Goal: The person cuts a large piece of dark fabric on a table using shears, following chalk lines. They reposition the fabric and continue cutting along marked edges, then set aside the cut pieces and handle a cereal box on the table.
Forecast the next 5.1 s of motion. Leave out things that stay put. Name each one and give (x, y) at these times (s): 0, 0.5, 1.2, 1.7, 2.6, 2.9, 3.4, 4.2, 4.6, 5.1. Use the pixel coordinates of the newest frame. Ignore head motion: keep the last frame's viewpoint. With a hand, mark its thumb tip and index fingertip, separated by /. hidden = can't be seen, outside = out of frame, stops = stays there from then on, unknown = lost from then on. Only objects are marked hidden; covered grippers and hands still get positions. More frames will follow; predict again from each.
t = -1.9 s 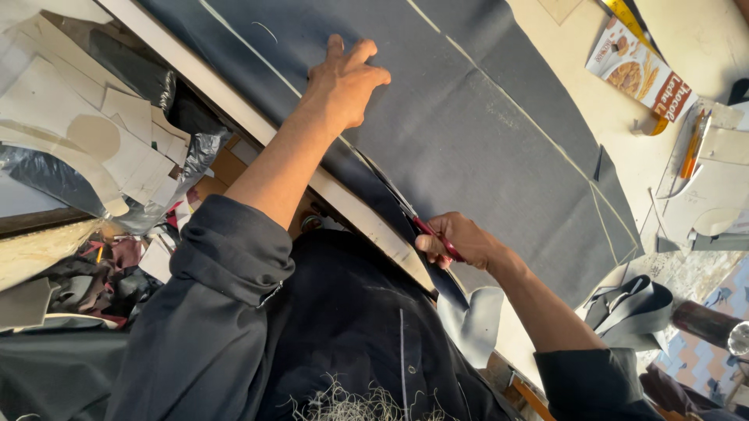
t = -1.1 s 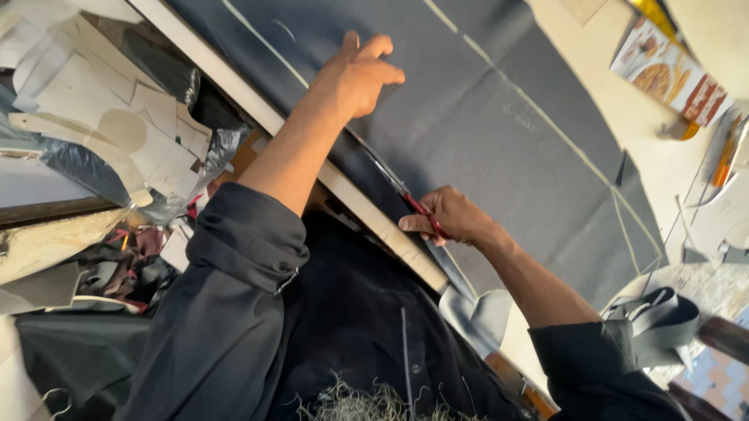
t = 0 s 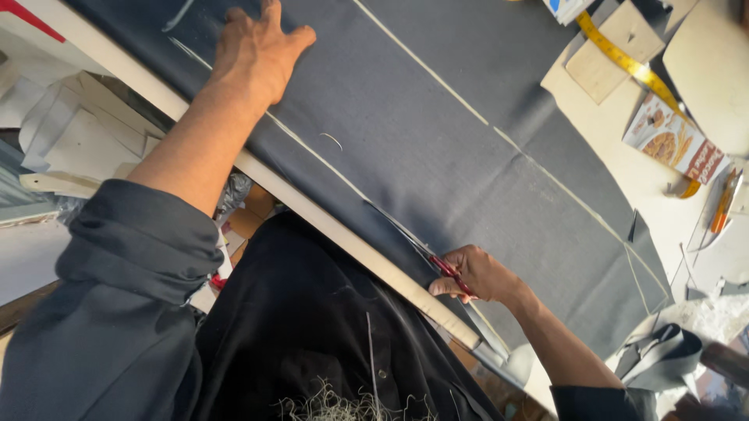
red-handled shears: (429, 256) (406, 234) (383, 212) (358, 190) (327, 168) (305, 142) (306, 137) (266, 112) (378, 207) hidden
large dark fabric sheet: (439, 105) (449, 115) (456, 117) (452, 116) (430, 75) (416, 58) (413, 48) (407, 35) outside outside
left hand: (254, 80)/(301, 36) (250, 78)/(303, 34) (254, 86)/(304, 33) (269, 59)/(310, 30) (194, 6)/(247, 2) (158, 3)/outside outside outside (262, 83)/(271, 70) (384, 210)/(381, 208)
right hand: (430, 290)/(451, 290) (407, 269)/(427, 270) (381, 244)/(407, 246) (355, 217)/(380, 222) (323, 201)/(351, 205) (303, 171)/(329, 180) (298, 172)/(332, 174) (248, 152)/(296, 147) (370, 246)/(394, 252) (374, 180)/(393, 189)

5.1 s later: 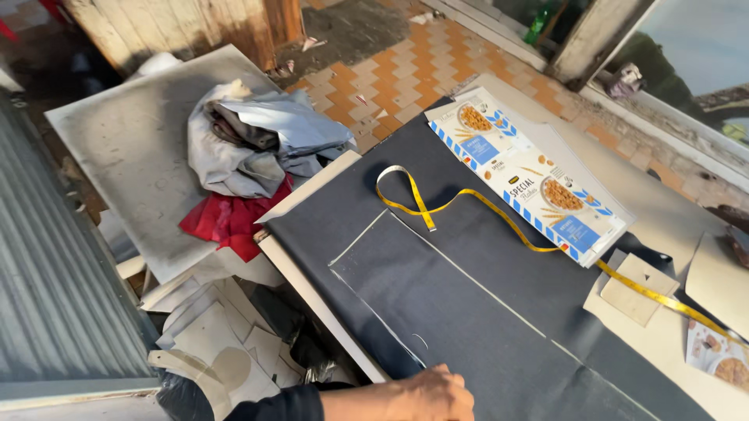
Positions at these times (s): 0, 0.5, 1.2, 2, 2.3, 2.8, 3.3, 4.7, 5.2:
red-handled shears: hidden hidden (342, 379) (310, 311) (309, 310) (304, 320) (316, 299) (346, 253) (353, 244)
large dark fabric sheet: (468, 257) (454, 256) (453, 250) (465, 260) (468, 257) (472, 251) (484, 261) (485, 257) (487, 263)
left hand: (465, 418)/(462, 416) (264, 177)/(261, 165) (343, 276)/(371, 247) (314, 268)/(325, 266) (312, 271)/(326, 265) (312, 243)/(324, 224) (293, 244)/(295, 247) stops
right hand: (452, 388)/(470, 399) (429, 386)/(446, 396) (334, 394)/outside (299, 320)/(282, 332) (294, 313)/(280, 328) (302, 305)/(285, 323) (306, 293)/(293, 309) (341, 245)/(328, 266) (349, 238)/(335, 259)

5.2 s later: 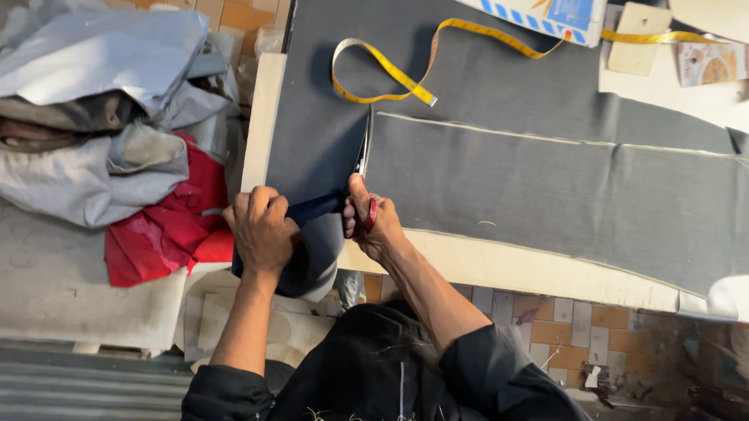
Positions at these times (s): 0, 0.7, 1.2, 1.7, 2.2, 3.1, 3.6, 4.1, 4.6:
red-handled shears: (360, 171) (503, 224) (485, 124) (465, 96) (454, 98) (735, 316) outside outside outside
large dark fabric sheet: (491, 94) (375, 66) stops
chalk-outlined dark fabric panel: (544, 199) (594, 200) (562, 193) (538, 172) (533, 177) (706, 213) outside (679, 208) (698, 226)
left hand: (283, 218)/(283, 215) (412, 225)/(426, 205) (418, 214)/(419, 202) (409, 222)/(413, 216) (411, 227)/(416, 219) (520, 182)/(527, 173) (715, 249)/outside (575, 195)/(547, 175) (672, 232)/(628, 205)
right hand: (354, 167)/(349, 200) (495, 248)/(503, 263) (482, 146)/(509, 142) (467, 116)/(489, 111) (456, 125)/(474, 121) (689, 329)/(677, 338) outside outside outside

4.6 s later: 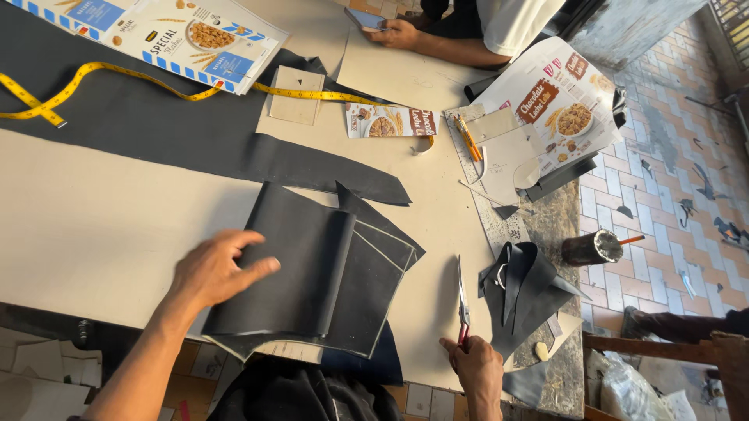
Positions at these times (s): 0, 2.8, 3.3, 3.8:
red-handled shears: (463, 318) (452, 296) stops
large dark fabric sheet: (135, 117) (118, 89) (145, 142) (85, 165)
chalk-outlined dark fabric panel: (316, 271) (471, 144) stops
right hand: (443, 340)/(463, 358) (312, 172)/(337, 157) (333, 240)/(356, 231) (356, 283)/(381, 272)

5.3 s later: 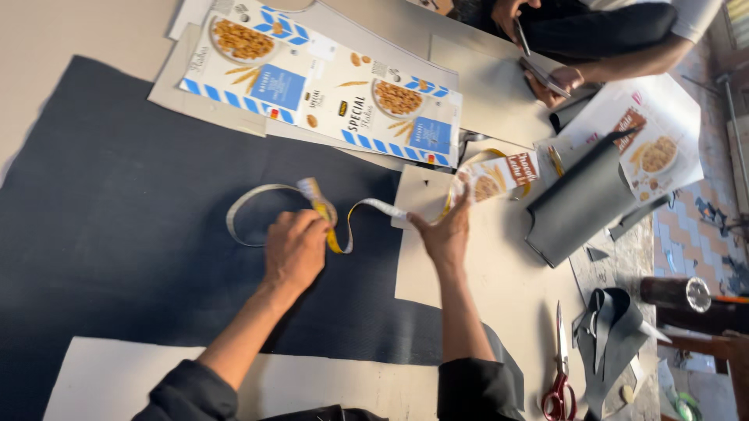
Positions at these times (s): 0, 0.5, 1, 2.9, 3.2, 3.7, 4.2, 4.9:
large dark fabric sheet: (176, 234) (176, 234) (219, 243) (190, 251) (200, 225) (215, 215) (168, 253) (175, 247)
yellow measuring tape: (339, 228) (476, 206) (482, 208) stops
small beige cardboard square: (424, 196) (529, 223) stops
Special Flakes cereal box template: (322, 88) (322, 88) (322, 88) (327, 87) (274, 77) (230, 73) (230, 73) (234, 67)
small chocolate cereal box cutout: (501, 175) (489, 186) (503, 179) stops
left hand: (326, 231)/(328, 222) (438, 256)/(465, 237) (16, 240)/outside unknown
right hand: (410, 206)/(477, 169) (528, 224)/(583, 221) (376, 300)/(385, 268) (441, 131)/(444, 129) (406, 127)/(415, 119) (442, 114)/(443, 73) (353, 126)/(395, 93) (316, 160)/(323, 105)

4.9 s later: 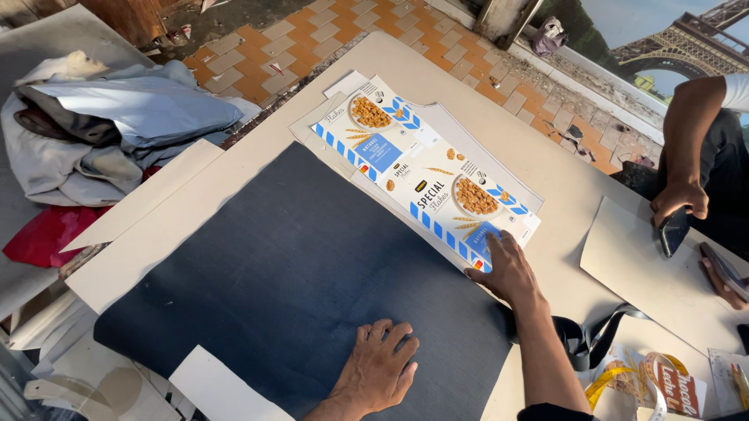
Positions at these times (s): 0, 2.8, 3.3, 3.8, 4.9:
large dark fabric sheet: (310, 287) (323, 260) stops
Special Flakes cereal box template: (421, 173) (399, 135) stops
large chocolate cereal box template: hidden outside outside (546, 320) (387, 322)
right hand: (461, 272)/(487, 229) outside unknown

